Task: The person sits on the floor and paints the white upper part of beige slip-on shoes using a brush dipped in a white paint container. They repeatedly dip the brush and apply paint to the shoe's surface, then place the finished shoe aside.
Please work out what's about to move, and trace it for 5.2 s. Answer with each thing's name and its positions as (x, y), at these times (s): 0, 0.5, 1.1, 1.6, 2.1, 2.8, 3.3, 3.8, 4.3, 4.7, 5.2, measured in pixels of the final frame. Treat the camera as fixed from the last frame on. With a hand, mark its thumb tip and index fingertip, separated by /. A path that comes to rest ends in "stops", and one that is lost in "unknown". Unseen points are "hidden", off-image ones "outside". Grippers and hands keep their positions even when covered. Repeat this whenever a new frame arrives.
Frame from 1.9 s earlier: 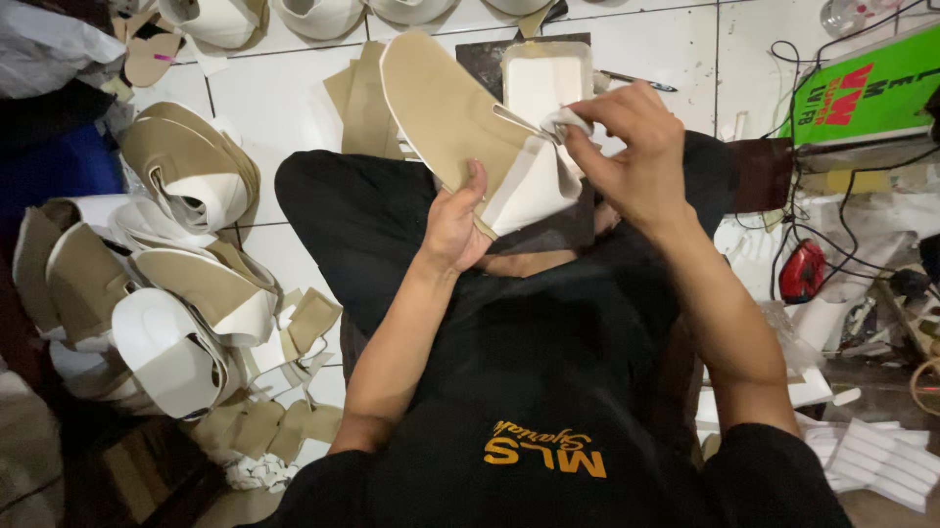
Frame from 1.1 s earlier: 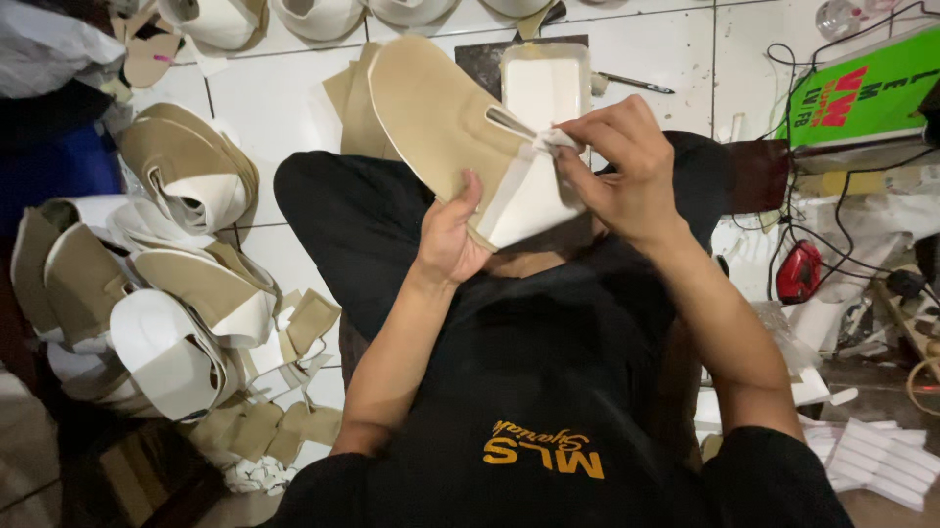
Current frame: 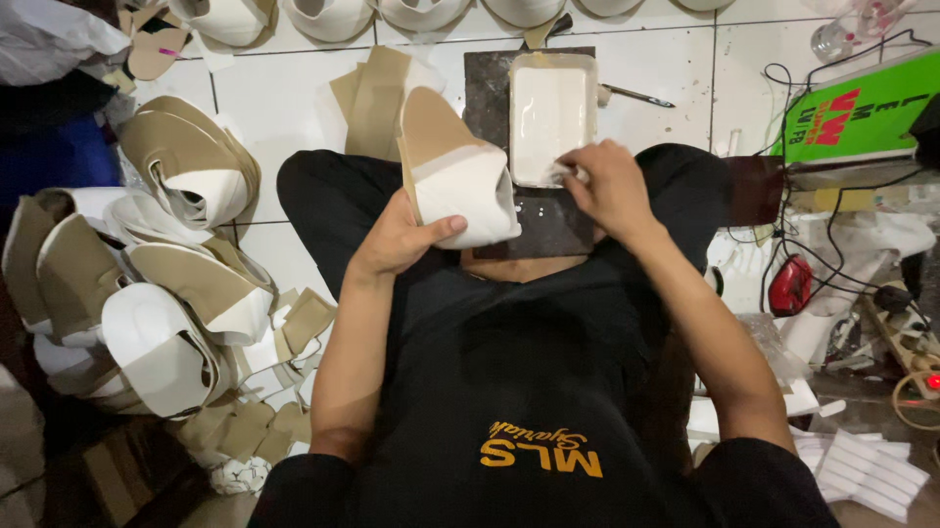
beige and white shoe upper: (452, 173) (489, 171) (486, 168) (471, 163) (475, 168) (461, 174) (470, 181) (489, 198) (478, 191) (471, 185) (459, 179)
small white sponge applicator: (562, 173) (527, 212) (515, 198) (543, 193) (589, 174) (558, 199) (586, 167) (596, 148) (531, 208) (538, 239) (555, 189)
left hand: (470, 229)/(465, 176) (504, 229)/(510, 211) (493, 221)/(505, 184) (487, 230)/(480, 180) (501, 233)/(489, 164) (530, 256)/(528, 211) (525, 263)/(532, 221) (518, 285)/(536, 245) (520, 272)/(533, 229) (514, 247)/(501, 184) (515, 243)/(501, 193)
right hand: (565, 186)/(564, 172) (540, 208)/(525, 204) (536, 200)/(514, 200) (557, 209)/(548, 198) (592, 188)/(594, 170) (548, 202)/(564, 199) (583, 178)/(597, 165) (599, 153)/(601, 146) (537, 215)/(542, 218) (563, 249)/(541, 243) (556, 197)/(562, 190)

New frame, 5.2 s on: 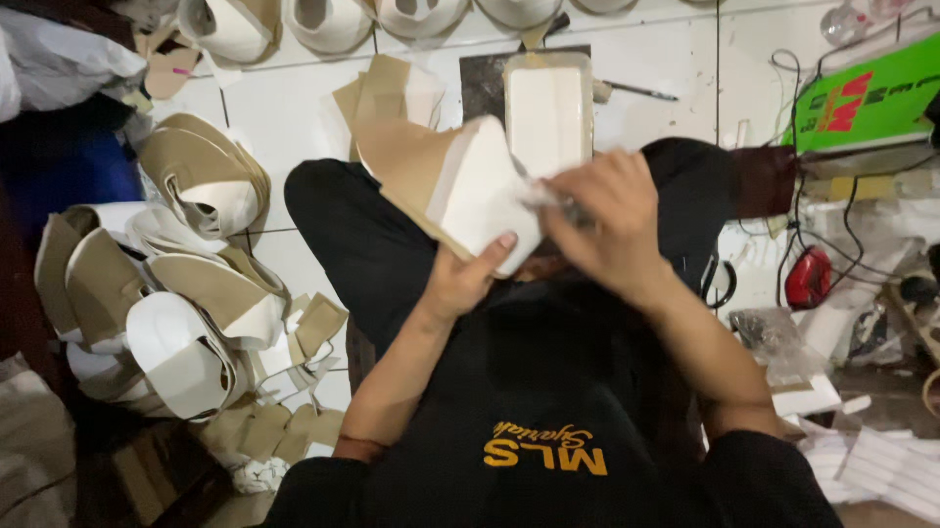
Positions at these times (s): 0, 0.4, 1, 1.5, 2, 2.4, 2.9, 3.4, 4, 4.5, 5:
beige and white shoe upper: (452, 188) (419, 198) (423, 170) (476, 165) (479, 177) (472, 174) (471, 172) (471, 176) (468, 180) (442, 189) (439, 210)
small white sponge applicator: (540, 194) (545, 116) (558, 175) (556, 178) (526, 183) (532, 166) (534, 172) (511, 186) (508, 223) (577, 100) (542, 117)
left hand: (510, 249)/(494, 200) (424, 246)/(417, 186) (443, 199)/(414, 146) (473, 180)/(481, 155) (473, 189)/(496, 171) (443, 172)/(500, 140) (464, 180)/(496, 144) (437, 178)/(499, 142) (441, 185)/(489, 147) (386, 182)/(449, 156) (402, 200)/(414, 163)
right hand: (542, 202)/(547, 195) (547, 124)/(551, 115) (566, 194)/(563, 176) (562, 190)/(566, 174) (542, 199)/(532, 184) (537, 175)/(545, 168) (536, 178)/(546, 180) (525, 198)/(517, 184) (511, 236)/(517, 226) (577, 118)/(576, 93) (547, 129)/(549, 120)

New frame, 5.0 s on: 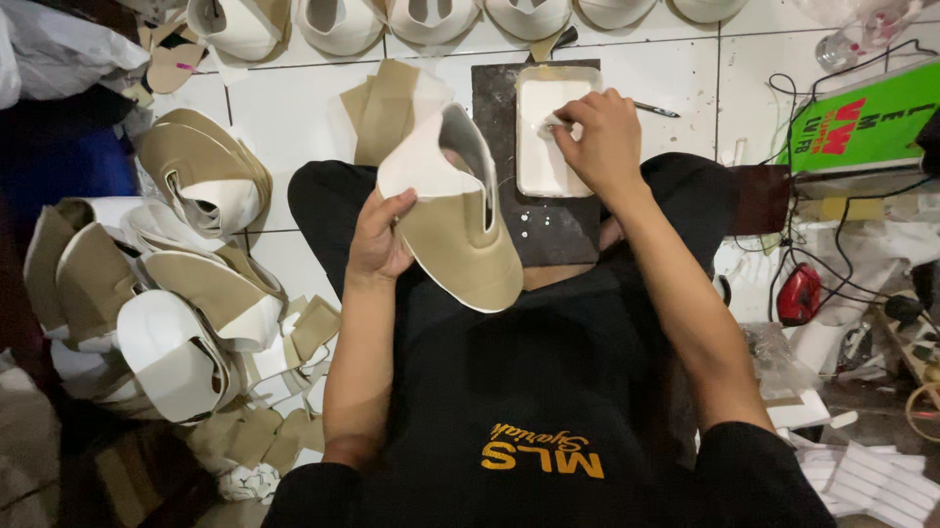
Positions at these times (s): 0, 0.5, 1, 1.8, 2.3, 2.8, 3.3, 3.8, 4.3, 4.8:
beige and white shoe upper: (451, 213) (454, 224) (491, 259) (491, 257) (507, 254) (520, 258) (516, 259) (529, 241) (540, 218) (517, 226)
small white sponge applicator: (554, 125) (575, 184) (536, 198) (550, 257) (578, 243) (591, 232) (595, 233) (602, 215) (592, 217) (537, 241)
left hand: (416, 202)/(427, 165) (439, 214)/(439, 174) (496, 234)/(517, 216) (491, 211)/(502, 199) (503, 237)/(516, 212) (508, 241)/(515, 217) (497, 249)/(508, 218) (520, 259)/(531, 224) (553, 276)/(567, 240) (539, 280)/(552, 238)
right hand: (557, 137)/(561, 128) (584, 204)/(577, 185) (561, 204)/(541, 201) (555, 264)/(560, 262) (595, 256)/(592, 260) (603, 243)/(597, 233) (612, 242)/(604, 237) (618, 235)/(608, 221) (595, 226)/(596, 219) (544, 256)/(540, 250)

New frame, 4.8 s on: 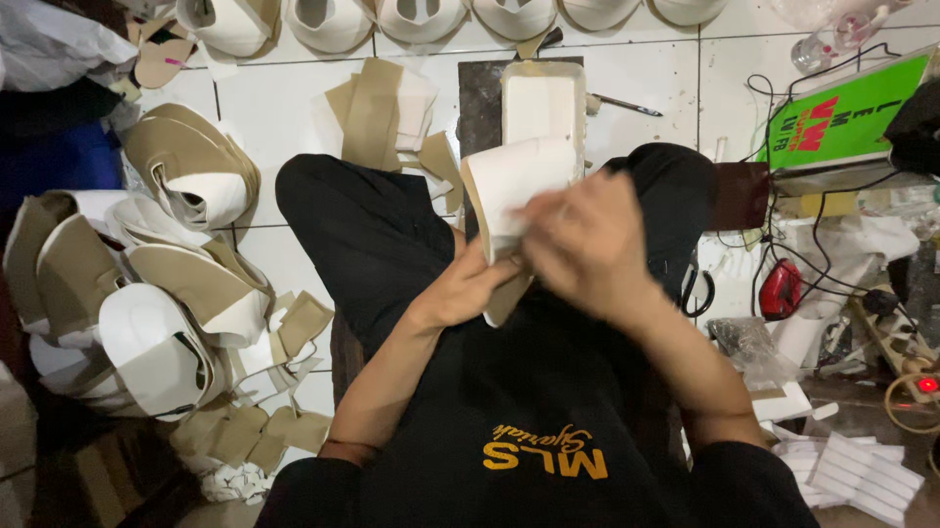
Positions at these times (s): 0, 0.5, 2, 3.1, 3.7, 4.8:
beige and white shoe upper: (502, 213) (505, 229) (440, 200) (450, 237) (500, 237) (484, 226)
small white sponge applicator: (519, 220) (567, 197) (483, 217) (497, 208) (567, 204) (566, 185)
left hand: (524, 267)/(536, 225) (487, 253)/(489, 212) (424, 213)/(475, 180) (425, 228)/(456, 192) (415, 192)/(463, 159) (486, 263)/(480, 206)
right hand: (525, 235)/(521, 229) (574, 209)/(578, 203) (492, 232)/(484, 216) (502, 225)/(495, 210) (572, 218)/(582, 200) (549, 205)/(561, 191)

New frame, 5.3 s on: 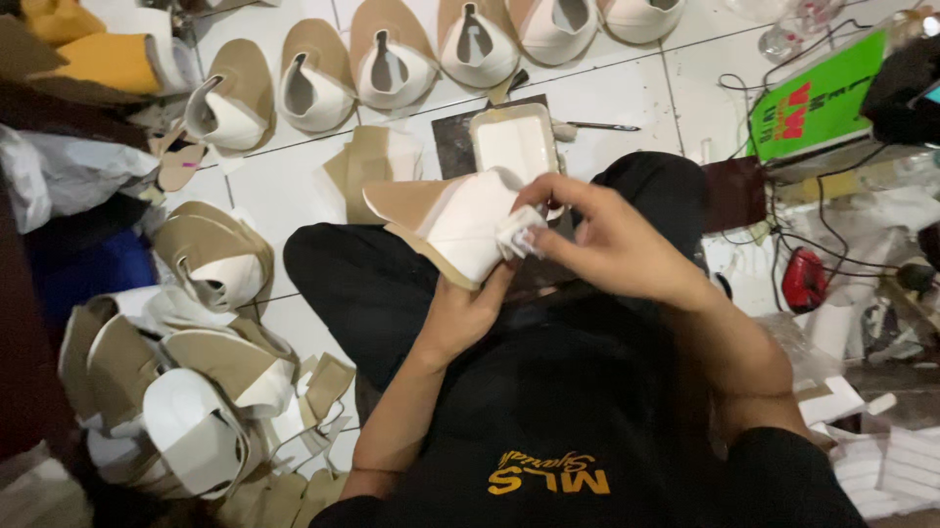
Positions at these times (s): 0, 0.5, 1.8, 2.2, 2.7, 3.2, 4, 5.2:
beige and white shoe upper: (452, 223) hidden (697, 28) stops
small white sponge applicator: (520, 232) hidden (596, 162) (577, 184) (549, 164) (544, 156) (535, 157) (536, 166)
beige and white shoe upper: (210, 258) (210, 258) (210, 258) (210, 258) (173, 295) (200, 274) (337, 301) (323, 289)
left hand: (517, 272)/(500, 226) (399, 216)/(409, 224) (230, 345)/(219, 344) (250, 300)/(221, 292) (129, 314)/(128, 308) (202, 308)/(198, 307) (366, 326)/(359, 330) (316, 321)/(316, 291)

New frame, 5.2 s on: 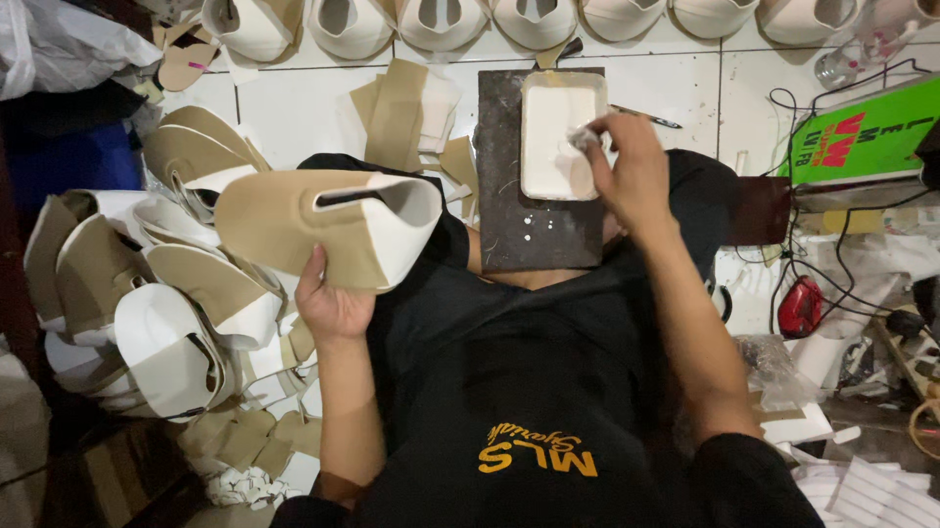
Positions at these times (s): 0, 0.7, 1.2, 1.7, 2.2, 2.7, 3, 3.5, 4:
small white sponge applicator: (585, 139) (575, 186) (577, 187) (590, 157) (566, 163) (516, 231) (518, 236) (577, 176) (532, 225)
beige and white shoe upper: (331, 227) (415, 169) (422, 142) (467, 139) (475, 154) (474, 156) (475, 158) (498, 173) (479, 167)
left hand: (322, 258)/(326, 226) (379, 201)/(387, 153) (450, 183)/(435, 141) (488, 187)/(482, 155) (499, 201)/(499, 169) (492, 182)/(509, 162) (496, 183)/(512, 167) (502, 209)/(512, 187) (482, 186)/(500, 163)
right hand: (584, 156)/(586, 142) (575, 201)/(575, 189) (579, 204)/(579, 188) (589, 173)/(593, 151) (563, 175)/(565, 157) (532, 238)/(534, 231) (530, 238)/(537, 238) (580, 187)/(580, 174) (539, 229)/(542, 226)

